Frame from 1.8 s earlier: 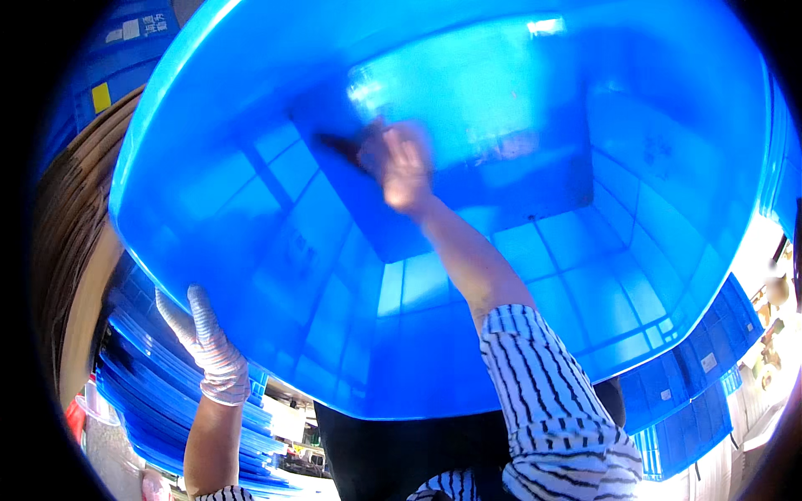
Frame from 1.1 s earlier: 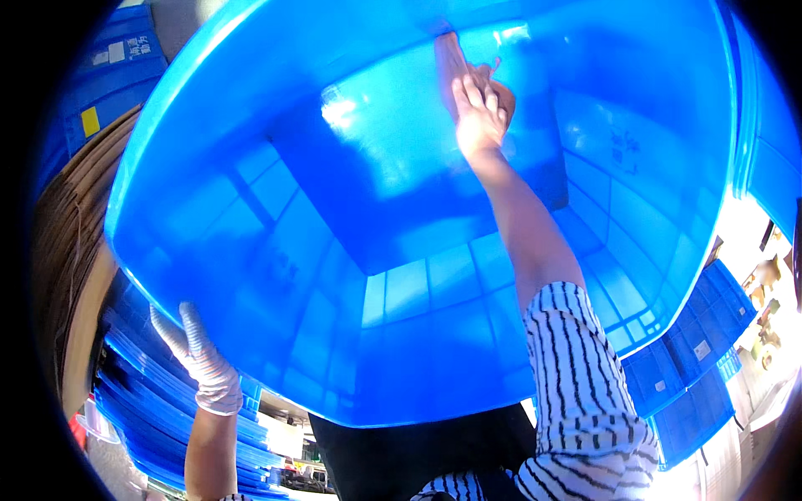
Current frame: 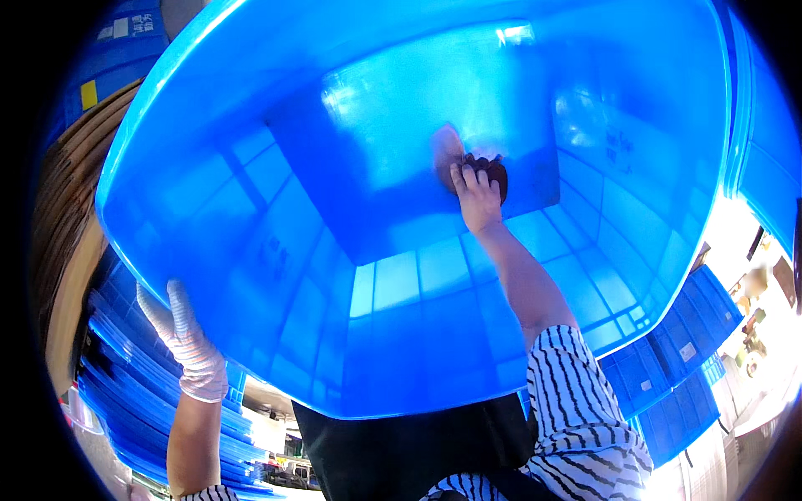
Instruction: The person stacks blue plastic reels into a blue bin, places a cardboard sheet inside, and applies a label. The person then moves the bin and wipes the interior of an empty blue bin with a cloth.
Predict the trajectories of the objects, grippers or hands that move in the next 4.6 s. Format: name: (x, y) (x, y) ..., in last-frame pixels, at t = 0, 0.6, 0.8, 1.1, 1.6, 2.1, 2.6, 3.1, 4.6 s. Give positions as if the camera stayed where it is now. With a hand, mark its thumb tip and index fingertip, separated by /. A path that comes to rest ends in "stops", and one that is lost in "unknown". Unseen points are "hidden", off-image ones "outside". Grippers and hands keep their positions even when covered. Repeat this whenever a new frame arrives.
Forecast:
large empty blue plastic bin: (411, 192) (411, 189) (427, 183) (430, 189) (425, 196) (431, 201) (434, 203) (432, 203) (421, 209)
brown wiping cloth: (470, 167) (434, 121) (471, 52) (518, 60) (543, 187) (542, 169) (474, 205) (523, 197) (533, 181)
left hand: (168, 285)/(153, 265) (173, 296)/(148, 278) (187, 297)/(151, 271) (196, 305)/(165, 286) (168, 281)/(155, 261) (160, 280)/(145, 263) (164, 272)/(148, 253) (157, 282)/(140, 264) (163, 280)/(150, 262)
right hand: (465, 182)/(458, 157) (422, 130)/(406, 105) (468, 59)/(459, 32) (523, 54)/(529, 39) (528, 186)/(551, 185) (533, 168)/(538, 157) (462, 198)/(480, 193) (515, 187)/(528, 190) (522, 170)/(547, 147)

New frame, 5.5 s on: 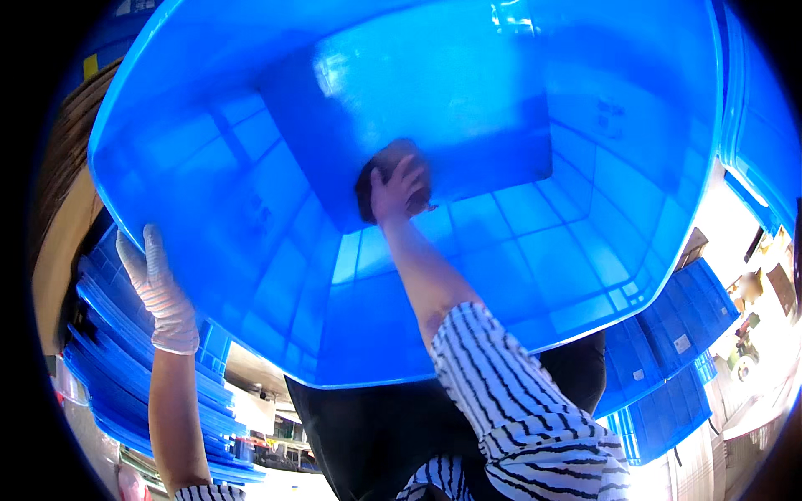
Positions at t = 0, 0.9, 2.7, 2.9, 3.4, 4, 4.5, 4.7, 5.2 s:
large empty blue plastic bin: (406, 165) (334, 163) (313, 187) (330, 184) (311, 199) (342, 196) (297, 206) (266, 225) (296, 213)
brown wiping cloth: (393, 182) (493, 101) (371, 213) (374, 209) (518, 180) (482, 183) (422, 204) (389, 211) (390, 209)
right hand: (378, 166)/(415, 148) (497, 80)/(524, 71) (348, 235)/(345, 227) (355, 227)/(354, 224) (488, 191)/(489, 186) (464, 200)/(458, 192) (395, 219)/(388, 211) (359, 227)/(354, 216) (365, 227)/(368, 220)

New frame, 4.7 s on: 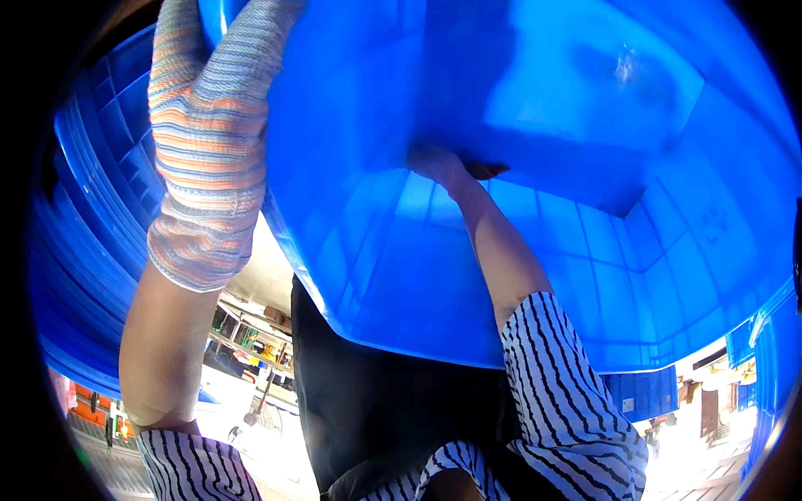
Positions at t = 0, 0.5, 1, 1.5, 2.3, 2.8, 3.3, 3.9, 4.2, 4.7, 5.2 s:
large empty blue plastic bin: (511, 143) (534, 151) (545, 144) (538, 148) (512, 152) (531, 155) (546, 153) (572, 140) (566, 131) stops
brown wiping cloth: (461, 163) (469, 163) (510, 130) (569, 187) (530, 169) (439, 158) (602, 186) (543, 167) (611, 160) (643, 128) (656, 115)
left hand: outside outside outside outside outside (268, 1)/outside (216, 48)/(198, 12) (226, 29)/(222, 10) (214, 44)/(206, 27) (200, 71)/(179, 39) (215, 101)/(202, 43)
right hand: (423, 162)/(421, 148) (436, 167)/(438, 161) (503, 133)/(501, 113) (551, 180)/(548, 164) (512, 173)/(506, 147) (412, 160)/(411, 148) (576, 198)/(578, 188) (547, 161)/(545, 145) (624, 151)/(638, 138) (640, 118)/(667, 122) (649, 84)/(679, 102)

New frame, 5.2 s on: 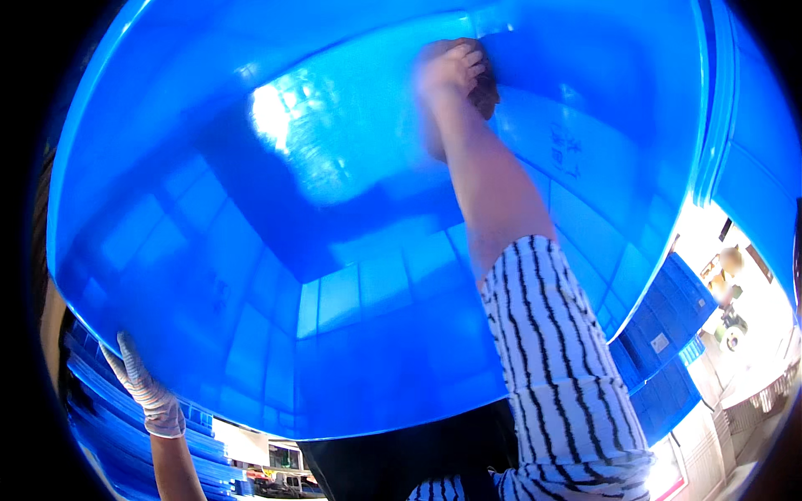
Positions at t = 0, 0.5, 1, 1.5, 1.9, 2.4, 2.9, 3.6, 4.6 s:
large empty blue plastic bin: (367, 194) (363, 193) (370, 193) (362, 196) (364, 209) (365, 210) (379, 203) (362, 210) (370, 206)
brown wiping cloth: (460, 90) (471, 175) (451, 71) (460, 151) (451, 95) (468, 199) (472, 199) (451, 204) (459, 198)
left hand: (148, 348)/(123, 332) (156, 349)/(129, 335) (148, 354)/(115, 335) (132, 346)/(118, 329) (145, 352)/(117, 336) (121, 335)/(114, 314) (127, 335)/(112, 313) (123, 334)/(114, 313) (131, 336)/(109, 314)
right hand: (430, 70)/(472, 56) (446, 154)/(465, 143) (422, 51)/(446, 19) (439, 136)/(474, 119) (440, 84)/(446, 50) (467, 188)/(497, 185) (465, 194)/(482, 204) (472, 184)/(491, 192) (472, 187)/(490, 183)

